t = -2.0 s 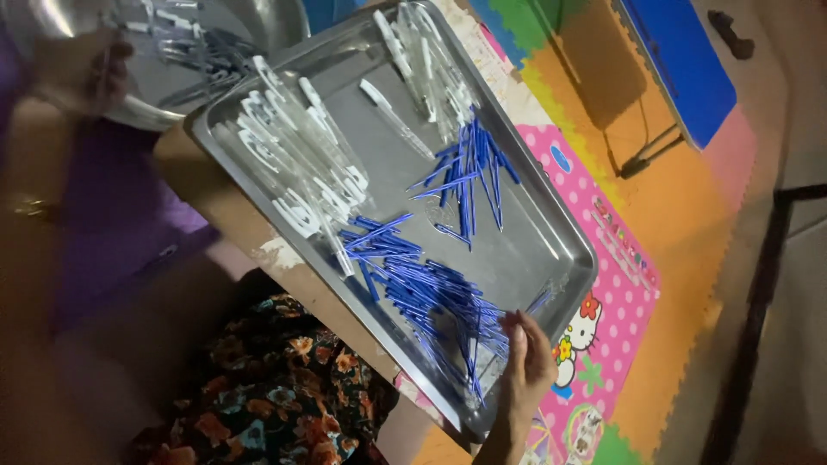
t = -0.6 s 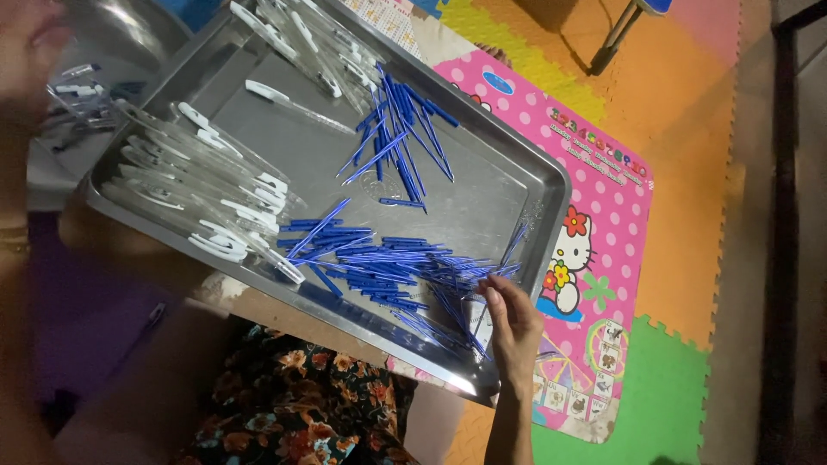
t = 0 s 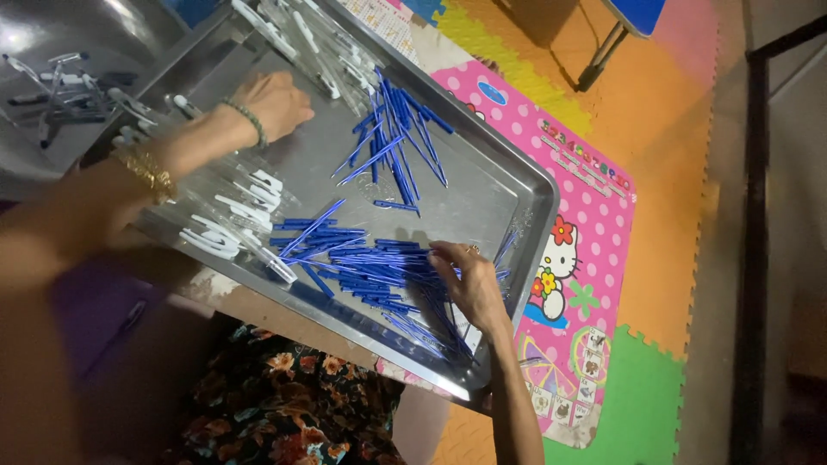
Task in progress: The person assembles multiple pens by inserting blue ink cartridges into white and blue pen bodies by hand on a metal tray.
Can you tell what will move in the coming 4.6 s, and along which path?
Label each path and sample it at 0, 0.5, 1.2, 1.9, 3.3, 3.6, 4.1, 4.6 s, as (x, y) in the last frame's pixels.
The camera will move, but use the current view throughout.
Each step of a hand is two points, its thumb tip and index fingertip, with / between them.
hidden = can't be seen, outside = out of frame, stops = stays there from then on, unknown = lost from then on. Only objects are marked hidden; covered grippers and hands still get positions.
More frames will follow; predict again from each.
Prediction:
blue ink cartridge: hidden hidden hidden hidden hidden hidden (431, 176) (446, 196)
left hand: (312, 111)/(305, 107) (364, 165)/(366, 154) (373, 159)/(375, 164) (365, 153)/(371, 143) (415, 231)/(423, 217) (367, 181)/(374, 162) (372, 197)/(379, 181) (383, 209)/(394, 197)
right hand: (432, 258)/(431, 243) (466, 248)/(468, 234) (493, 220)/(490, 219) (483, 237)/(481, 228) (401, 233)/(416, 225) (403, 162)/(411, 150) (421, 180)/(429, 175) (408, 194)/(424, 193)

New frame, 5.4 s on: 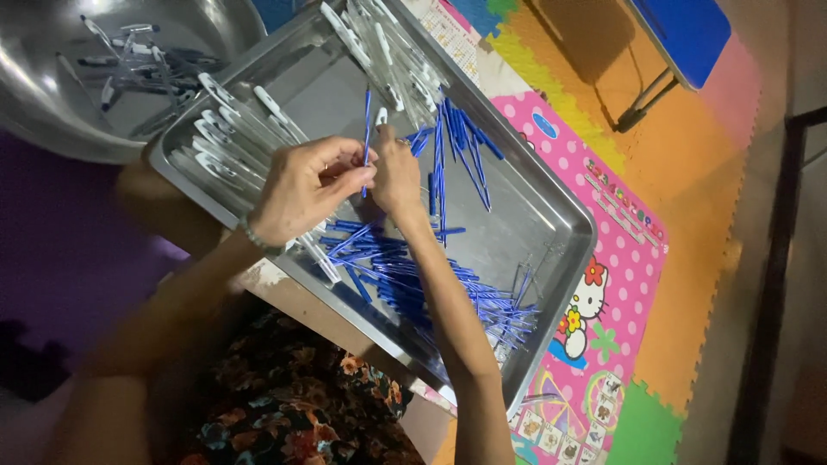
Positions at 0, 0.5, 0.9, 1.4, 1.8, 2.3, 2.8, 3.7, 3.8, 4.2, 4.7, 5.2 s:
clear pen barrel with white clip: (381, 127) (415, 207) (415, 208) (517, 188) (593, 213) (475, 222) (454, 233) (606, 257) (531, 242) (455, 245) (474, 235) (442, 231)
blue ink cartridge: (367, 139) (376, 92) (393, 101) (463, 189) (504, 234) (434, 198) (416, 221) (480, 220) (453, 192) (463, 157) (517, 169) hidden
left hand: (371, 170)/(371, 155) (395, 135)/(395, 121) (407, 148)/(408, 134) (421, 209)/(432, 206) (409, 199)/(421, 185) (410, 197)/(425, 192) (415, 213)/(429, 212) (443, 245)/(453, 240) (448, 223)/(457, 217) (468, 208)/(473, 198) (474, 244)/(486, 225) (453, 235)/(463, 217)
right hand: (373, 172)/(381, 135) (416, 227)/(417, 209) (416, 233)/(418, 213) (459, 193)/(455, 184) (522, 201)/(554, 185) (444, 218)/(449, 229) (461, 238)/(443, 222) (555, 235)/(542, 232) (508, 246)/(511, 237) (454, 259)/(446, 253) (459, 242)/(452, 231) (420, 225)/(428, 199)

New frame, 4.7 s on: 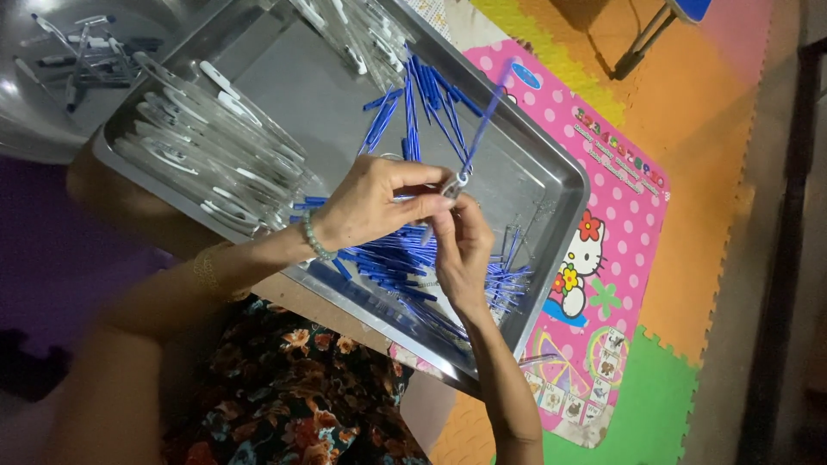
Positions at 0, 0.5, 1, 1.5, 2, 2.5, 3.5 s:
clear pen barrel with white clip: (447, 196) (414, 195) (440, 218) (450, 234) (453, 238) (454, 240) (449, 232)
short blue pen plunger: hidden hidden (513, 203) (512, 223) (509, 234) (505, 239) (493, 228)
left hand: (446, 205)/(458, 183) (426, 199)/(435, 178) (447, 225)/(466, 201) (457, 241)/(477, 220) (458, 247)/(476, 227) (455, 248)/(470, 235) (453, 243)/(468, 226)
right hand: (433, 206)/(426, 195) (405, 196)/(410, 168) (504, 209)/(524, 183) (508, 224)/(523, 204) (506, 229)/(514, 225) (493, 233)/(505, 233) (485, 235)/(506, 219)

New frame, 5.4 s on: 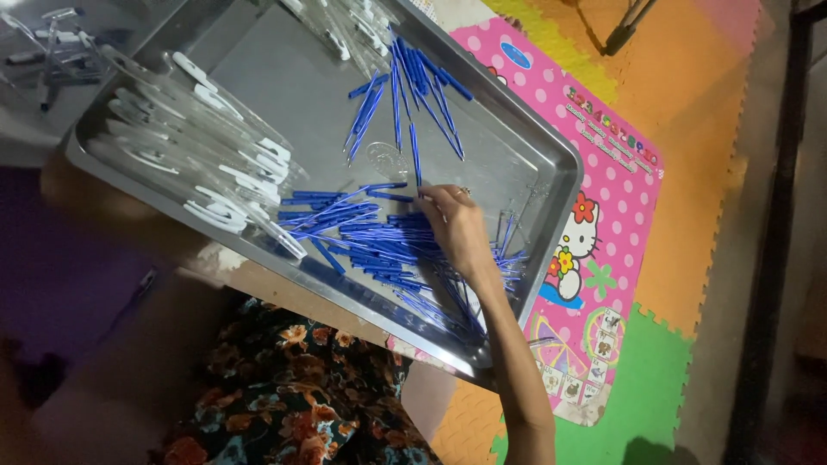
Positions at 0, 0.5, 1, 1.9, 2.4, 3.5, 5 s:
blue ink cartridge: (416, 156) (423, 160) (458, 168) (336, 146) (381, 195) (490, 209) (477, 194)
right hand: (418, 201)/(415, 191) (425, 199)/(424, 183) (459, 203)/(459, 196) (481, 224)/(479, 214) (498, 213)/(503, 213) (483, 229)/(493, 225) (450, 247)/(457, 237)

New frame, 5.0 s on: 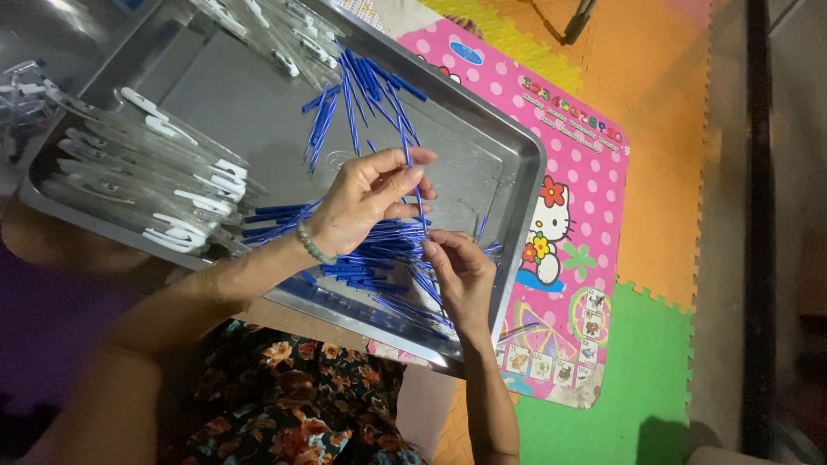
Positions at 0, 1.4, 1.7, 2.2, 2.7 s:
blue ink cartridge: (415, 183) (245, 124) (263, 87) (345, 70) (411, 122)
clear pen barrel with white clip: hidden hidden (416, 122) (395, 186) (389, 190)
left hand: (421, 171)/(437, 155) (253, 126)/(268, 98) (274, 87)/(287, 55) (361, 73)/(377, 37) (407, 152)/(426, 133)
right hand: (423, 244)/(429, 235) (319, 105)/(327, 95) (421, 112)/(428, 101) (382, 178)/(386, 166) (389, 177)/(399, 162)

